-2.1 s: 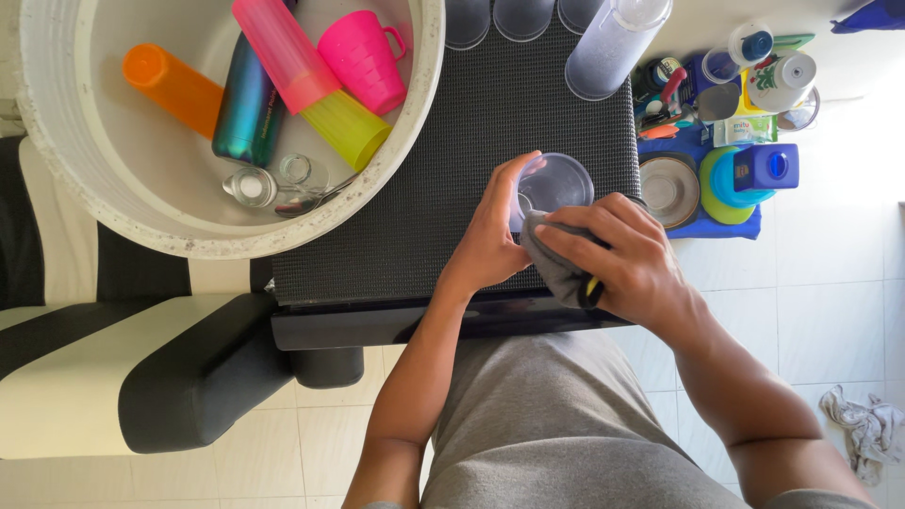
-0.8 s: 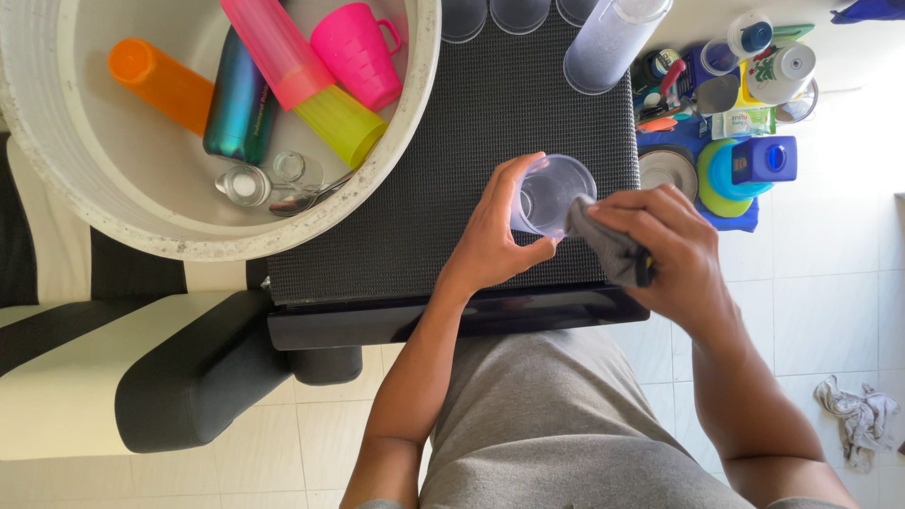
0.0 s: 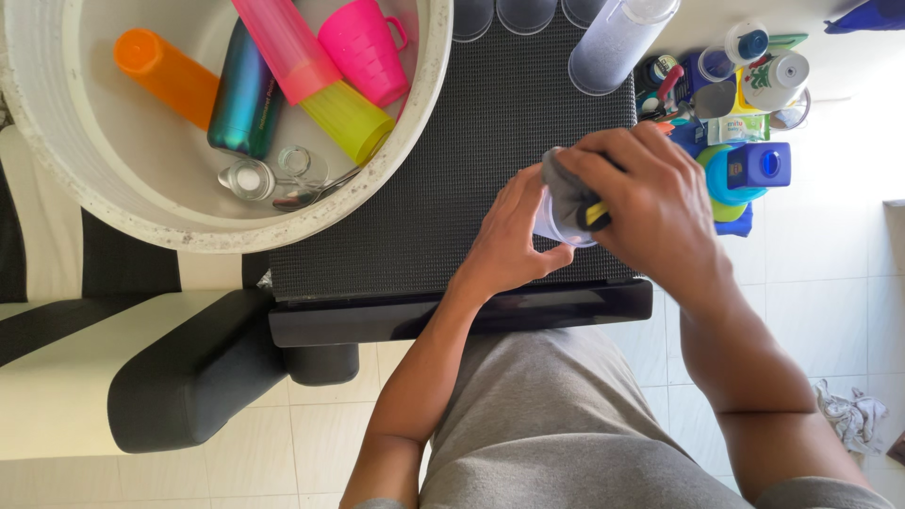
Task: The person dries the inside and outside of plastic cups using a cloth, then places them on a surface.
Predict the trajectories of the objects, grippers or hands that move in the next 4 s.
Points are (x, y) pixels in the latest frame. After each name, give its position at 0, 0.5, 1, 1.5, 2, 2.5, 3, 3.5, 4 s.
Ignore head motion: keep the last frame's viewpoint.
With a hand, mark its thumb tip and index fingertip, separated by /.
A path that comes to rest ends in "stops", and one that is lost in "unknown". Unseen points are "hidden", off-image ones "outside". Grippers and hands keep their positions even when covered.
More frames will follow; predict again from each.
clear frosted plastic cup: (559, 212) (565, 199) (533, 173) (564, 182) (535, 175) (534, 187) (525, 193) (539, 184) (534, 186)
gray and yellow cloth: (571, 194) (637, 204) (625, 223) (631, 203) (598, 196) (571, 228) (540, 172) (568, 216) (571, 190)
left hand: (570, 250)/(558, 162) (565, 244)/(555, 157) (537, 176)/(481, 151) (527, 185)/(528, 150) (566, 209)/(519, 141) (552, 223)/(518, 156) (558, 218)/(516, 155) (552, 220)/(521, 154) (560, 220)/(518, 154)
right hand: (584, 207)/(562, 156) (645, 223)/(632, 171) (605, 220)/(610, 191) (612, 190)/(619, 159) (585, 177)/(589, 152) (572, 242)/(553, 196) (548, 184)/(528, 143) (581, 227)/(554, 183) (571, 204)/(561, 157)

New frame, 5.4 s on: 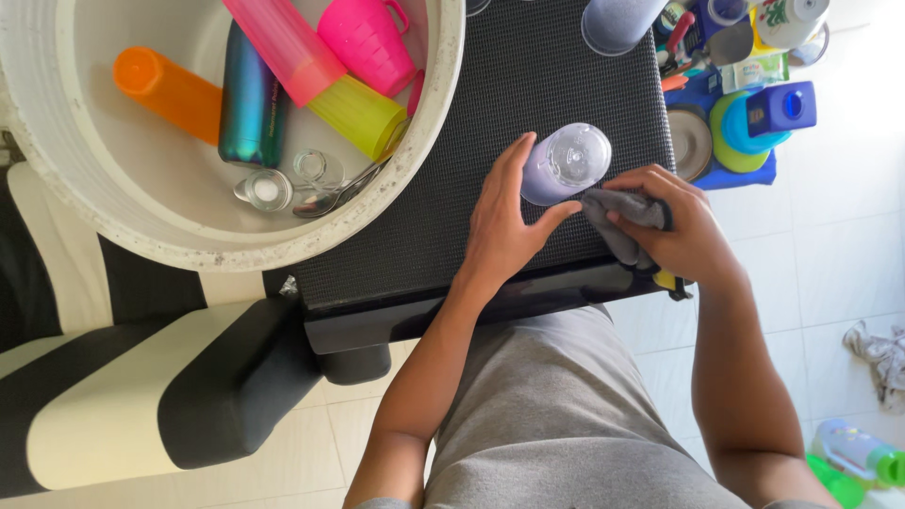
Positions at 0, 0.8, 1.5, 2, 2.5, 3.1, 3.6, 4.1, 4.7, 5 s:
clear frosted plastic cup: (566, 164) (610, 36) outside outside outside outside stops
gray and yellow cloth: (628, 225) (605, 162) (596, 132) (596, 135) (590, 134) (625, 146) (631, 102) (524, 121) (516, 166) (546, 175)
orange plastic cup: (170, 93) (170, 93) (170, 93) (170, 93) (170, 93) (170, 93) (170, 93) (170, 93) (219, 80) (116, 32)
left hand: (578, 210)/(529, 136) (543, 139)/(547, 44) (535, 112)/(532, 14) (537, 110)/(532, 15) (536, 111)/(526, 17) (540, 145)/(530, 68) (427, 227)/(409, 161) (199, 78)/outside (210, 88)/(177, 9) (128, 53)/outside
right hand: (612, 218)/(610, 185) (595, 160)/(629, 51) (584, 131)/(610, 22) (584, 133)/(612, 20) (581, 132)/(608, 20) (623, 136)/(621, 115) (679, 62)/(682, 14) (563, 78)/(557, 29) (557, 141)/(558, 90) (600, 155)/(597, 101)

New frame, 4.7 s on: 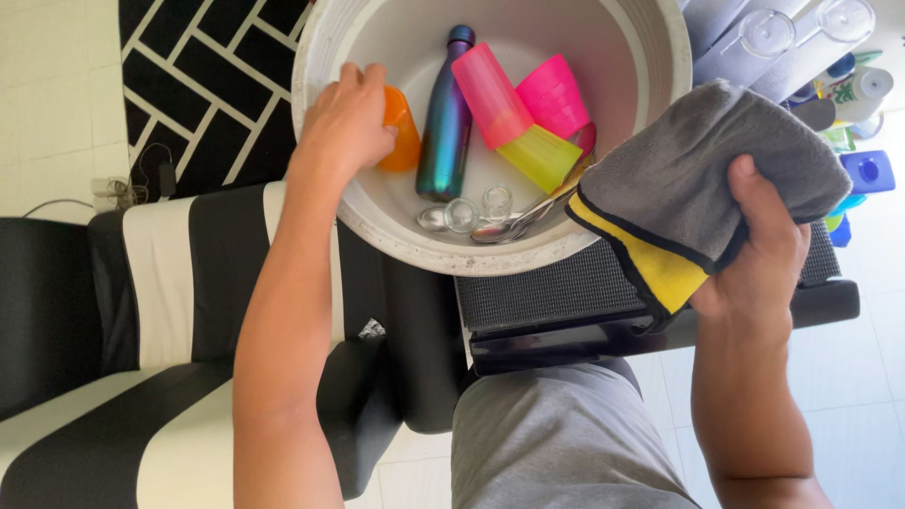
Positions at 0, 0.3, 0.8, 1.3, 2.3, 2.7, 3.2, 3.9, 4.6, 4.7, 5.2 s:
gray and yellow cloth: (696, 187) (715, 195) (766, 178) (780, 242) (705, 302) (657, 304) (717, 310) (692, 310) (723, 294) (723, 296) (774, 282)
orange plastic cup: (396, 129) (388, 87) (647, 130) (711, 163) (714, 215) (686, 216) (717, 228) (729, 214) (757, 206) (748, 209) (757, 214)
left hand: (385, 134)/(373, 76) (382, 102)/(348, 30) (587, 166)/(547, 93) (652, 157)/(626, 106) (694, 172)/(679, 128) (675, 167)/(648, 139) (685, 191)/(677, 141) (717, 170)/(688, 144) (748, 165)/(708, 150) (737, 169)/(695, 156) (714, 194)/(695, 147)
right hand: (746, 165)/(734, 132) (777, 176)/(761, 141) (815, 161)/(797, 131) (765, 268)/(753, 198) (653, 314)/(651, 296) (647, 287)/(640, 266) (685, 329)/(661, 282) (683, 306)/(675, 276) (721, 281)/(709, 252) (719, 287)/(707, 253) (738, 306)/(713, 275)

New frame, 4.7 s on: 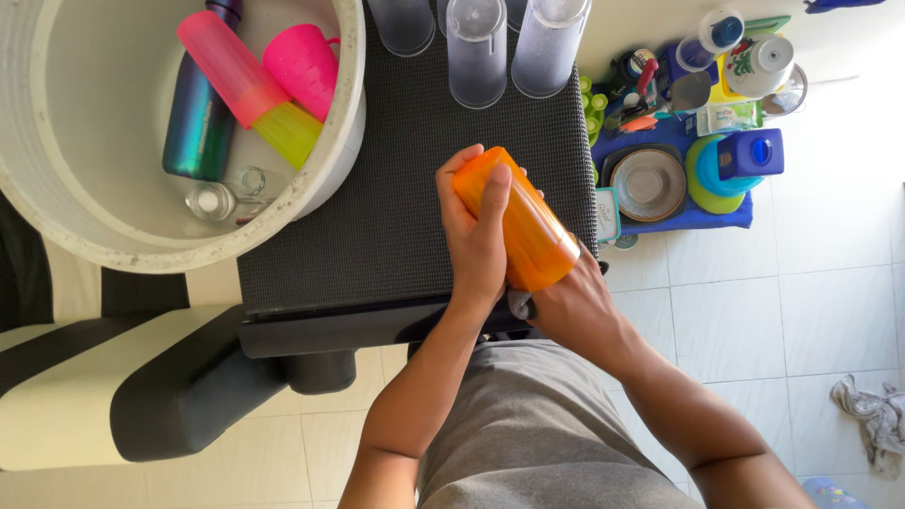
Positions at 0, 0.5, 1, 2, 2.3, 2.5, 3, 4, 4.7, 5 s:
gray and yellow cloth: (522, 303) (550, 296) (509, 306) (501, 303) (465, 309) (455, 303) (488, 310) (495, 310) (460, 301) (469, 300)
orange plastic cup: (516, 219) (487, 232) (438, 250) (436, 239) (440, 233) (440, 231) (429, 242) (442, 240) (442, 229) (445, 228)
left hand: (499, 175)/(483, 153) (426, 212)/(452, 149) (397, 224)/(424, 164) (404, 203)/(426, 158) (423, 193)/(428, 162) (428, 187)/(428, 160) (395, 205)/(416, 165) (381, 207)/(427, 167) (410, 183)/(435, 163) (412, 182)/(432, 160)
right hand: (525, 291)/(508, 257) (514, 318)/(493, 284) (471, 333)/(451, 293) (472, 323)/(456, 270) (461, 303)/(446, 263) (475, 290)/(458, 258) (462, 326)/(447, 263) (470, 328)/(450, 255) (467, 292)/(448, 266) (474, 306)/(459, 269)

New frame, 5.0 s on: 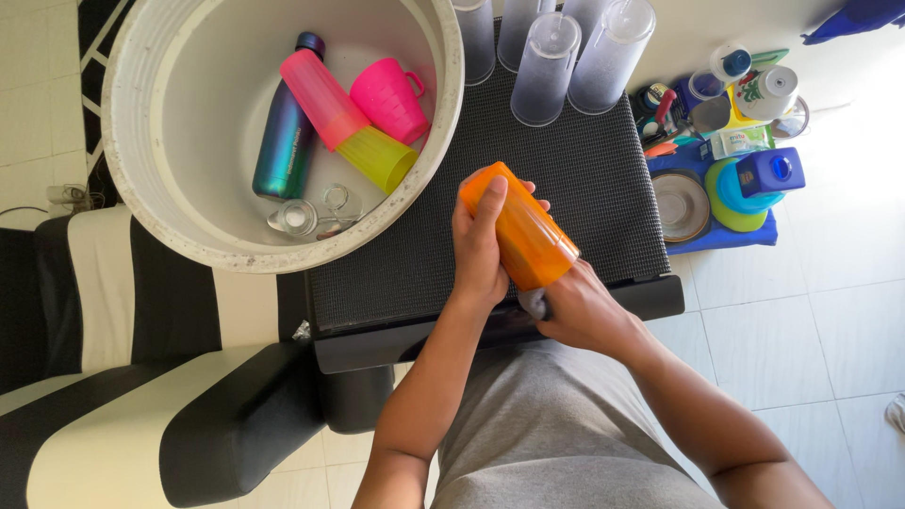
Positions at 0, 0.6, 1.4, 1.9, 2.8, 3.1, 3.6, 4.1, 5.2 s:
gray and yellow cloth: (534, 301) (566, 296) (569, 294) (542, 303) (619, 206) (611, 215) (586, 219) (527, 289) (537, 272)
orange plastic cup: (520, 226) (528, 226) (528, 228) (523, 231) (538, 223) (529, 218) (536, 227) (509, 208) (513, 214)
left hand: (497, 182)/(503, 170) (500, 185)/(513, 164) (496, 182)/(509, 164) (495, 183)/(505, 173) (523, 240)/(511, 175) (508, 231)/(499, 167) (517, 239)/(514, 178) (482, 221)/(485, 167) (484, 202)/(503, 178)
right hand: (538, 307)/(524, 272) (530, 305)/(522, 252) (540, 308)/(531, 263) (519, 298)/(517, 268) (591, 221)/(630, 175) (592, 218)/(625, 173) (573, 218)/(583, 179) (520, 308)/(509, 268) (530, 276)/(527, 241)

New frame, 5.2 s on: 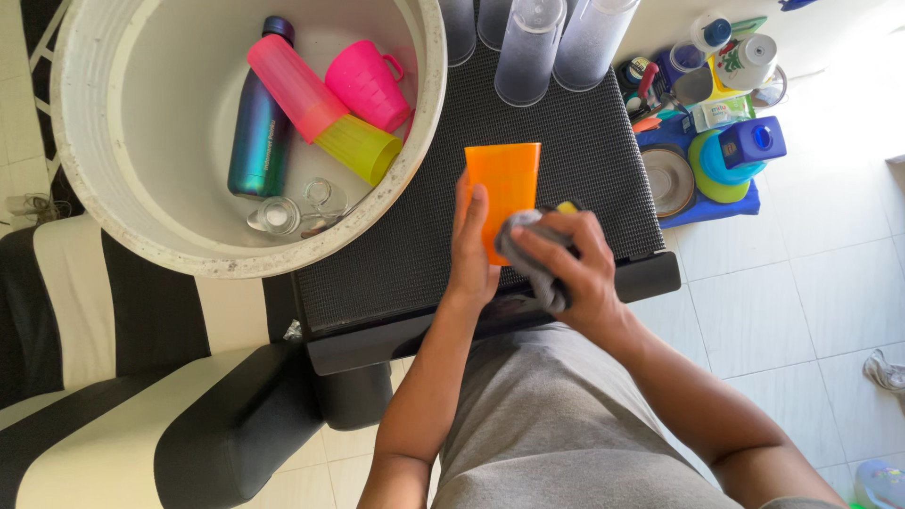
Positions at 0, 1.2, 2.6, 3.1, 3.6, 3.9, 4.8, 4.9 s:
gray and yellow cloth: (533, 257) (578, 205) (575, 202) (521, 285) (556, 224) (567, 200) (522, 295) (529, 285)
orange plastic cup: (505, 199) (532, 228) (533, 221) (497, 197) (523, 223) (528, 228) (497, 207) (503, 207)
left hand: (474, 188)/(492, 162) (503, 212)/(517, 179) (507, 204)/(529, 179) (450, 179)/(503, 168) (501, 206)/(522, 191) (508, 208)/(527, 189) (452, 187)/(495, 174) (458, 191)/(488, 174)
right hand: (526, 262)/(522, 227) (573, 205)/(576, 166) (572, 205)/(575, 162) (508, 301)/(503, 265) (551, 226)/(554, 187) (566, 207)/(568, 162) (509, 304)/(509, 270) (515, 290)/(516, 255)

